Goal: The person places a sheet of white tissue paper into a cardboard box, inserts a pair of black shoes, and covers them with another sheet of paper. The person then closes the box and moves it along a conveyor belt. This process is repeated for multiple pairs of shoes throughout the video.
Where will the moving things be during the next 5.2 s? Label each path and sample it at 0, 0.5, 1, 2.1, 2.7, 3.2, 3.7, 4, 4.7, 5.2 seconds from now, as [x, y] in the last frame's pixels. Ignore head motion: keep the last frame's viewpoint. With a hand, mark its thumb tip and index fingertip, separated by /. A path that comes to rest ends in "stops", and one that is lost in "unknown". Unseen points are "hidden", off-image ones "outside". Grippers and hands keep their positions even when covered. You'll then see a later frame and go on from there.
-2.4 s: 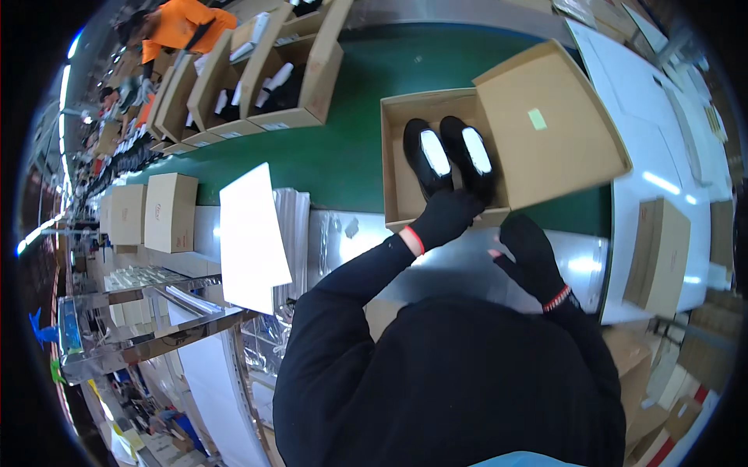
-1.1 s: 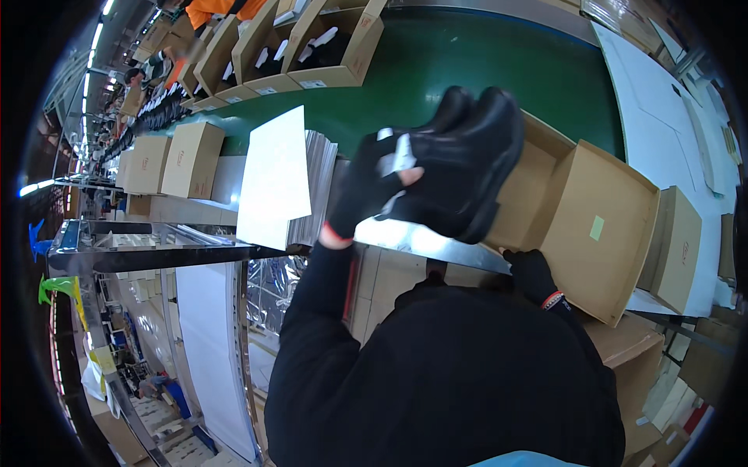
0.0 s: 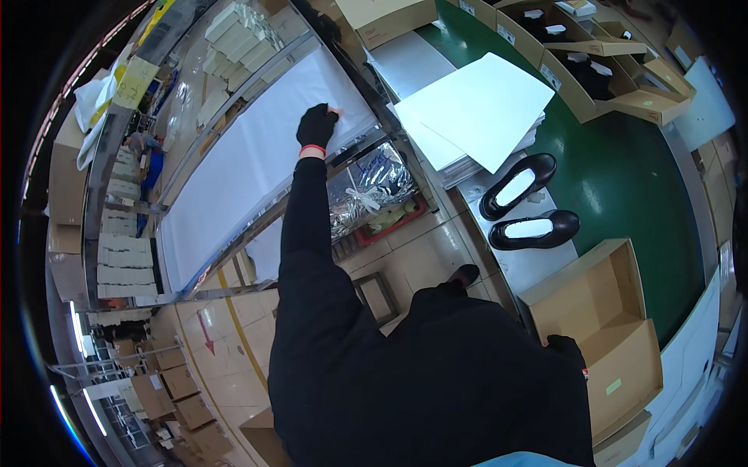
brown cardboard shoe box: [594, 333] [608, 341] [608, 341] [608, 341] [655, 369] [655, 352] [621, 369] [610, 373] [594, 370] [594, 370]
black ankle boot: [518, 186] [518, 186] [518, 186] [518, 186] [518, 186] [518, 186] [518, 186] [518, 186] [518, 186] [610, 232]
long white tissue paper sheet: [251, 169] [272, 165] [467, 183] [602, 330] [606, 352] [611, 344] [606, 368] [593, 372] [586, 365] [596, 379]
left hand: [334, 110]/[325, 112] [332, 116]/[349, 110] [374, 143]/[377, 149] [594, 232]/[599, 212] [577, 276]/[583, 254] [569, 264]/[585, 239] [573, 298]/[589, 275] [557, 314]/[580, 298] [471, 221]/[463, 194] [639, 194]/[630, 187]
right hand: [547, 345]/[552, 339] [602, 292]/[571, 303] [622, 237]/[622, 226] [612, 457]/[631, 443] [623, 421]/[641, 421] [646, 407]/[663, 392] [583, 379]/[623, 359] [565, 349]/[601, 329] [551, 336]/[591, 314] [614, 337]/[638, 310]

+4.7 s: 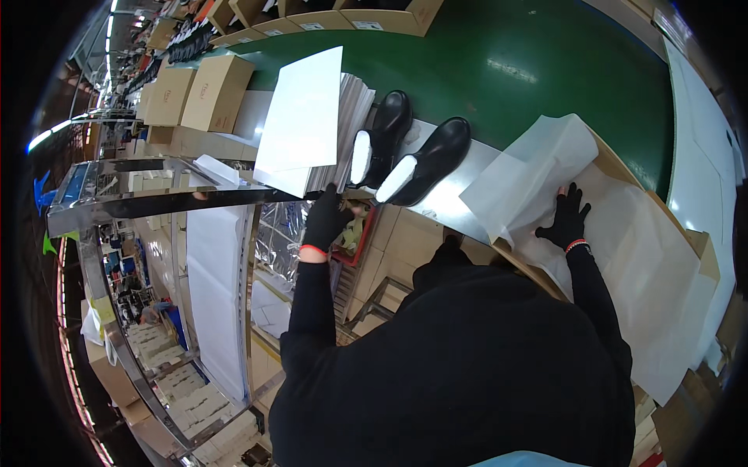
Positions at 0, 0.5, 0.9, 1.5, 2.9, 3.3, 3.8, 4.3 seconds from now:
black ankle boot: [381, 138] [413, 134] [587, 221] [566, 188] [616, 198] hidden hidden hidden
long white tissue paper sheet: [596, 239] [610, 252] [610, 252] [608, 257] [602, 261] [603, 259] [619, 271] [619, 271]
stiff white paper sheet: [302, 114] [302, 114] [302, 114] [302, 114] [302, 114] [302, 114] [294, 118] [577, 205]
left hand: [364, 204]/[347, 187] [374, 82]/[382, 78] [527, 184]/[525, 155] [524, 193]/[526, 175] [549, 266]/[569, 245] [488, 172]/[493, 150] [267, 128]/[245, 129] [528, 185]/[536, 143]
right hand: [540, 235]/[566, 187] [562, 214]/[580, 160] [605, 227]/[589, 218] [574, 193]/[562, 189] [522, 262]/[531, 223] [603, 258]/[621, 230] [564, 246]/[578, 211] [606, 283]/[638, 266]

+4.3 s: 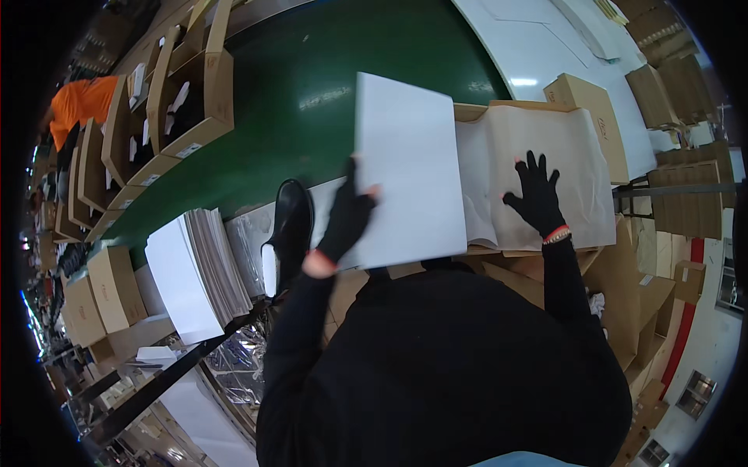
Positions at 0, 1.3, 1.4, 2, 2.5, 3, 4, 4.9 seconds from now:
brown cardboard shoe box: [491, 175] [484, 179] [493, 178] [501, 179] [502, 179] [444, 180] [607, 130] [595, 126]
black ankle boot: hidden [442, 194] [463, 201] hidden hidden hidden hidden hidden
long white tissue paper sheet: [526, 177] [515, 183] [525, 181] [438, 182] [446, 181] hidden hidden hidden
stiff white paper sheet: [407, 173] [454, 162] [454, 162] hidden hidden hidden hidden hidden
brown cardboard shoe box: [195, 105] [195, 105] [195, 105] [195, 105] [195, 105] [195, 105] [195, 105] [345, 45]
left hand: [362, 193]/[340, 157] [438, 201]/[414, 164] [458, 200]/[437, 171] [405, 187]/[406, 159] [403, 197]/[398, 178] [403, 225]/[376, 186] [559, 186]/[547, 162] [433, 93]/[426, 58]
right hand: [502, 199]/[517, 160] [588, 193]/[585, 185] [583, 190]/[580, 178] [440, 244]/[435, 223] [608, 183]/[606, 171] [499, 187]/[501, 175] [587, 169]/[614, 141] [467, 199]/[470, 173]

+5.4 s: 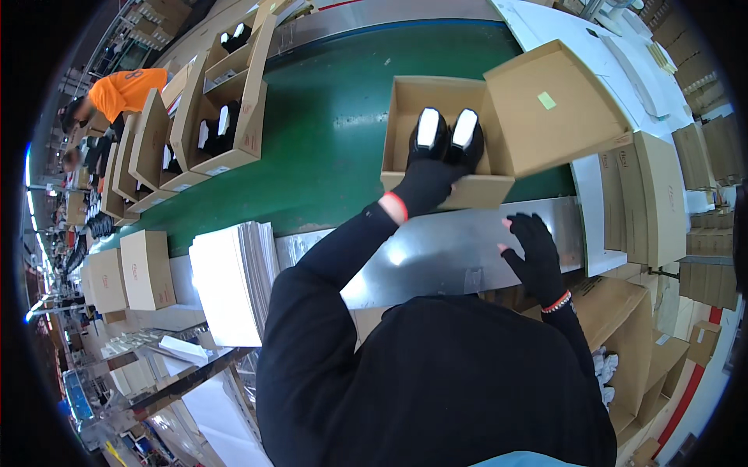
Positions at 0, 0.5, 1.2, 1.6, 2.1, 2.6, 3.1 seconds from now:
brown cardboard shoe box: [491, 131] [500, 192] [517, 210] [500, 199] [481, 217] [477, 224] [477, 224]
black ankle boot: [428, 138] [433, 192] [391, 142] [284, 266] [303, 284] stops
black ankle boot: [465, 140] [475, 203] [428, 179] [319, 273] [353, 295] stops
long white tissue paper sheet: [228, 414] [228, 414] [228, 414] [228, 414] [236, 455] [224, 447] [288, 337]
left hand: [445, 187]/[464, 176] [469, 239]/[453, 193] [384, 219]/[349, 180] [318, 302]/[288, 281] [206, 395]/[216, 394] [205, 431]/[201, 421] [357, 341]/[357, 307]
right hand: [503, 251]/[505, 225] [476, 279]/[475, 271] [495, 261]/[483, 244] [499, 255]/[486, 240] [499, 276]/[487, 265] [473, 251]/[474, 253] [454, 199]/[449, 175]

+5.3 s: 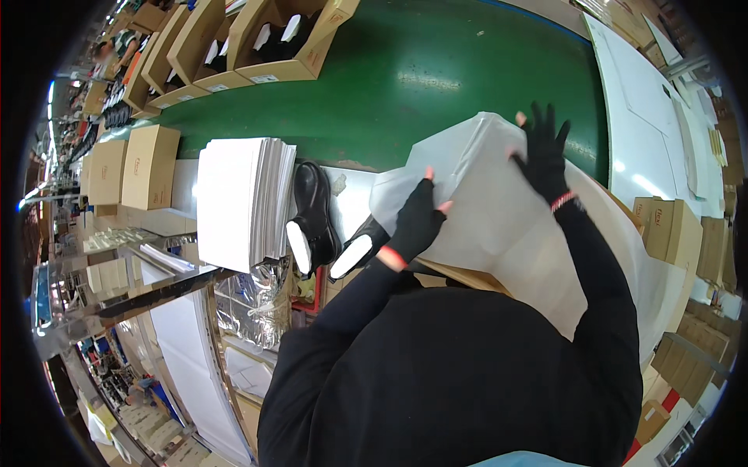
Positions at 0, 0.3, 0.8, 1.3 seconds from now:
brown cardboard shoe box: [532, 233] [548, 234] stops
long white tissue paper sheet: [520, 222] [533, 226] [534, 237] [533, 243]
left hand: [445, 206]/[432, 171] [448, 231]/[452, 198] [442, 235]/[444, 206] [439, 236]/[442, 210]
right hand: [509, 148]/[519, 117] [510, 219]/[514, 181] [537, 199]/[549, 177] [577, 207]/[586, 194]

